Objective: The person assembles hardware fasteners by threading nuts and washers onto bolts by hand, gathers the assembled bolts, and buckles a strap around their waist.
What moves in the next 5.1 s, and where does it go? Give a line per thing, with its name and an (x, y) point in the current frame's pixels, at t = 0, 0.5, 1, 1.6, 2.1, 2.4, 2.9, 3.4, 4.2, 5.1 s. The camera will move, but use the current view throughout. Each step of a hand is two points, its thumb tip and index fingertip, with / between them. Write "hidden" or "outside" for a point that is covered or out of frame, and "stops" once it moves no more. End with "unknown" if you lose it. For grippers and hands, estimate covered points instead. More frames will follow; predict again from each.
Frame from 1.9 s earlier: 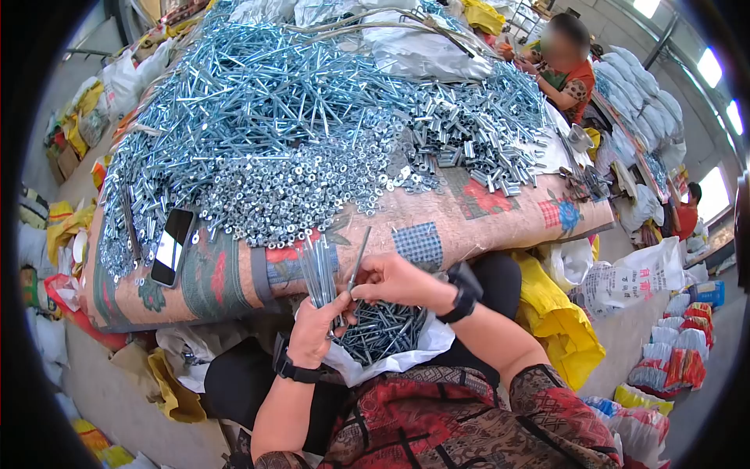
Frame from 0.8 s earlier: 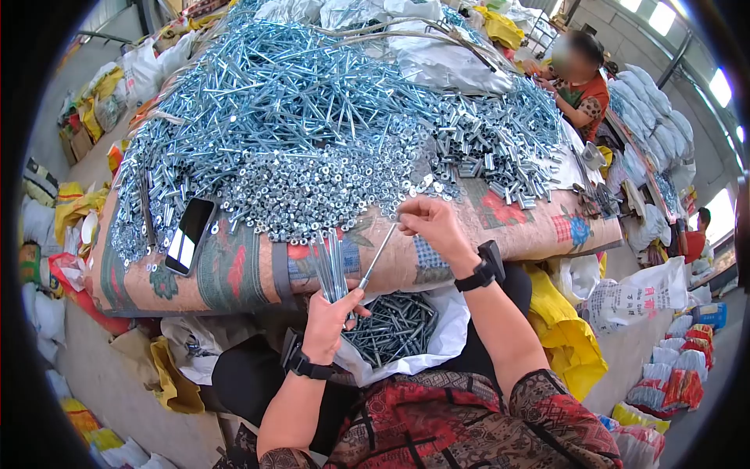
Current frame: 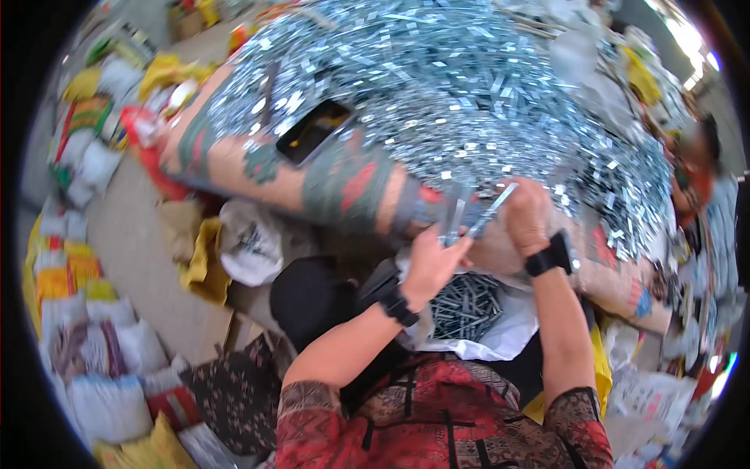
bundle of long steel bolts: (452, 217) (471, 225) (478, 234) (456, 151) (502, 215) (491, 227) (477, 226) (485, 235) (483, 240) (468, 233)
long steel anchor bolt: (491, 211) (508, 232) (515, 246) (488, 191) (539, 226) (529, 231) (520, 230) (526, 237) hidden hidden
long steel anchor bolt: hidden hidden hidden hidden hidden hidden hidden hidden (507, 248) (493, 237)
left hand: (470, 237)/(466, 231) (479, 253)/(477, 245) (483, 263)/(483, 256) (441, 205)/(438, 192) (507, 241)/(508, 225) (506, 248)/(506, 238) (493, 254)/(492, 244) (500, 254)/(496, 250) (498, 270)/(498, 268) (487, 252)/(482, 255)
right hand: (511, 190)/(508, 183) (546, 210)/(545, 201) (550, 229)/(554, 213) (544, 187)/(543, 173) (534, 215)/(531, 224) (538, 214)/(529, 217) (518, 221)/(513, 219) (513, 249)/(514, 252) (556, 217)/(553, 214) (580, 212)/(583, 206)

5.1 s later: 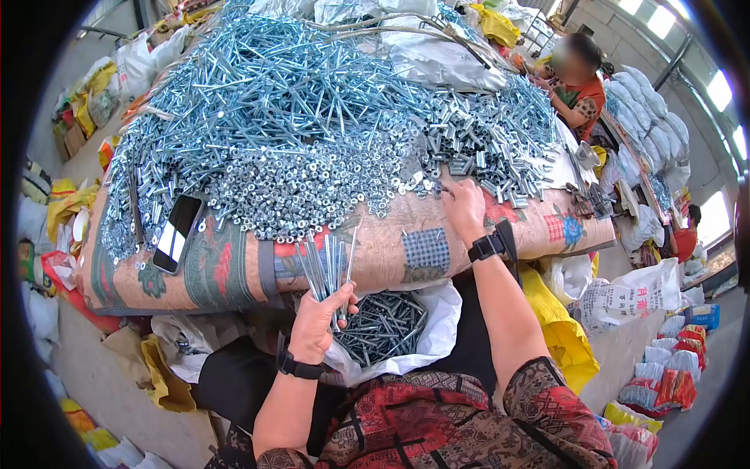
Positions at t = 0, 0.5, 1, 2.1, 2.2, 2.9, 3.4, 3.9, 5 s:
bundle of long steel bolts: (325, 272) (321, 271) (319, 271) (324, 272) (328, 273) (305, 266) (314, 269) stops
long steel anchor bolt: (350, 264) (345, 264) (345, 263) (351, 265) (359, 265) (342, 249) (345, 260) (363, 265) (360, 239)
left hand: (348, 282)/(350, 284) (343, 281)/(346, 279) (343, 284)/(346, 281) (346, 287)/(348, 284) (352, 288)/(353, 286) (332, 274)/(333, 272) (336, 277)/(341, 277) (349, 281)/(349, 276) (339, 276)/(338, 278)
right hand: (446, 189)/(448, 182) (430, 201)/(430, 199) (435, 199)/(436, 194) (384, 215)/(384, 212) (382, 221)/(378, 218) (357, 209)/(352, 205) (389, 213)/(389, 207) (349, 272)/(347, 274) (350, 248)/(350, 246)

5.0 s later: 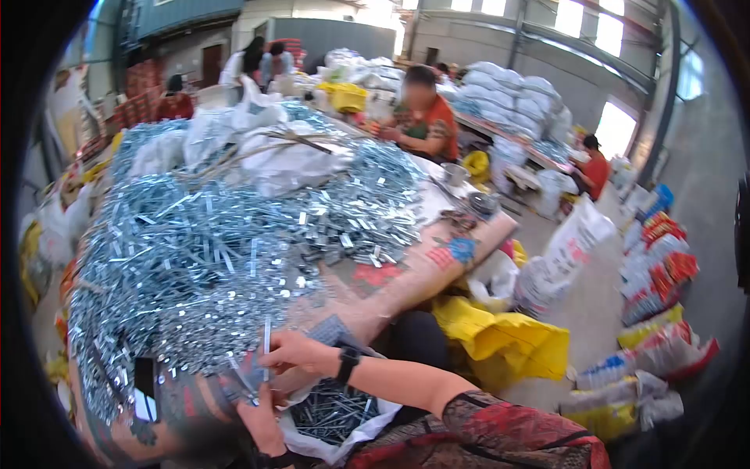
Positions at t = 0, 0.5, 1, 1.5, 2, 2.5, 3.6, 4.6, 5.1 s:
bundle of long steel bolts: (246, 381) (238, 385) (245, 386) (248, 381) (266, 378) (263, 382) (243, 386) (258, 381) (251, 385)
long steel anchor bolt: (266, 349) (265, 353) (263, 356) (269, 365) (293, 378) (296, 358) (260, 359) (285, 357) (272, 357)
left hand: (264, 381)/(266, 383) (261, 379)/(264, 385) (263, 383)/(270, 387) (270, 383)/(276, 386) (287, 393)/(287, 391) (286, 391)/(287, 391) (262, 387)/(263, 381) (282, 385)/(281, 380) (273, 386)/(273, 381)
right hand: (262, 358)/(262, 357) (261, 307)/(263, 314) (274, 318)/(275, 319) (273, 357)/(270, 353) (311, 353)/(304, 352) (305, 316)/(299, 311) (282, 319)/(285, 316) (286, 313)/(284, 317) (308, 352)/(303, 344)

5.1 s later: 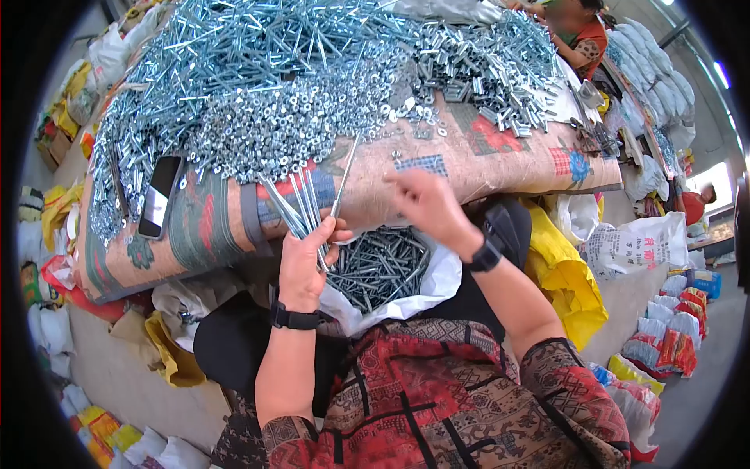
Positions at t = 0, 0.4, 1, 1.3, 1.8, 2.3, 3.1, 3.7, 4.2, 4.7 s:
bundle of long steel bolts: (300, 210) (293, 208) (289, 208) (292, 205) (308, 206) (312, 205) (315, 207) (318, 206) (321, 213) (314, 210)
long steel anchor bolt: (345, 179) (336, 174) (334, 175) (338, 175) (360, 181) (364, 181) (372, 179) (375, 185) (382, 191) (374, 188)
left hand: (330, 219)/(332, 212) (323, 215)/(324, 209) (319, 217)/(320, 210) (325, 215)/(326, 209) (337, 220)/(339, 213) (342, 220)/(345, 214) (348, 222)/(350, 215) (349, 225)/(350, 219) (354, 226)/(353, 217) (348, 222)/(348, 215)
right hand: (395, 189)/(393, 177) (385, 130)/(387, 122) (409, 128)/(405, 125) (423, 121)/(422, 113) (397, 133)/(398, 129) (394, 140)/(393, 134) (396, 135)/(392, 137) (403, 143)/(396, 133) (372, 176)/(370, 178) (369, 164)/(371, 168)

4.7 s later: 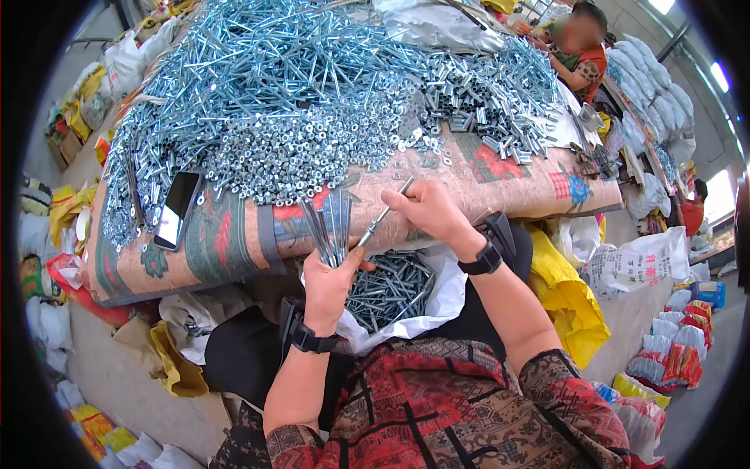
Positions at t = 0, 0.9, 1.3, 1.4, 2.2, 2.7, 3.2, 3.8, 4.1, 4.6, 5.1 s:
bundle of long steel bolts: (329, 232) (330, 232) (336, 230) (332, 229) (334, 230) (336, 236) (338, 236) (329, 221) (311, 179) (256, 149) (221, 159)
long steel anchor bolt: (384, 213) (387, 214) (385, 229) hidden hidden hidden hidden hidden hidden hidden hidden
short steel sleeve: hidden hidden hidden hidden (429, 149) (390, 205) (397, 197) hidden hidden hidden hidden
left hand: (361, 245)/(361, 238) (362, 248)/(363, 241) (359, 245)/(359, 239) (354, 244)/(354, 239) (359, 243)/(362, 245) (362, 249)/(365, 253) (366, 248)/(370, 253) (348, 226)/(359, 232) (333, 182)/(340, 191) (278, 146)/(284, 160) (237, 146)/(245, 156)
right hand: (380, 191)/(382, 195) (380, 217)/(374, 203) (387, 241)/(387, 231) (432, 198)/(433, 189) (433, 150)/(431, 145) (400, 203)/(386, 193) (407, 201)/(399, 190) (366, 244)/(368, 238) (408, 113)/(407, 117) (522, 267)/(514, 272) (465, 168)/(466, 173)

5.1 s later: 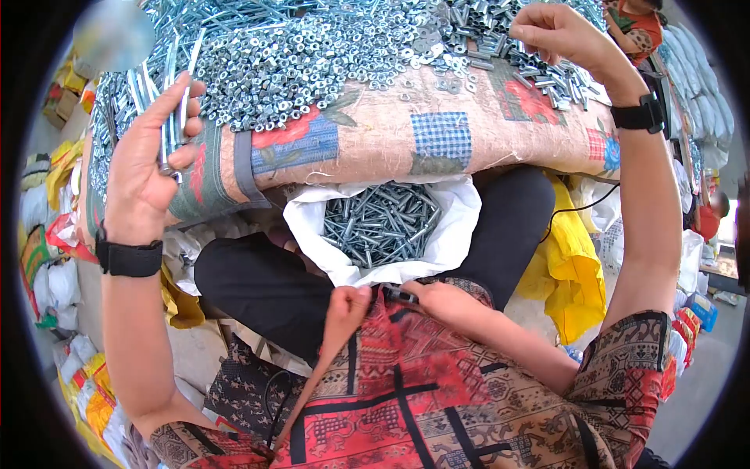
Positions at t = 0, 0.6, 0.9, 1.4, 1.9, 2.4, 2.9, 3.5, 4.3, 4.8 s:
bundle of long steel bolts: (166, 96) (184, 102) (195, 95) (206, 95) (222, 94) (216, 114) (208, 194) (273, 182) (309, 132) (302, 139)
left hand: (182, 77)/(198, 85) (209, 90)/(222, 103) (222, 83)/(233, 94) (234, 78)/(246, 89) (252, 72)/(264, 84) (245, 97)/(259, 110) (233, 198)/(245, 205) (295, 184)/(307, 190) (336, 138)/(346, 147) (330, 145)/(340, 153)
right hand: (495, 103)/(495, 109) (478, 70)/(479, 74) (479, 78)/(482, 85) (480, 76)/(483, 83) (475, 72)/(481, 78) (464, 82)/(466, 85) (491, 117)/(487, 119) (477, 88)/(475, 82) (458, 87)/(459, 85) (458, 90)/(462, 86)

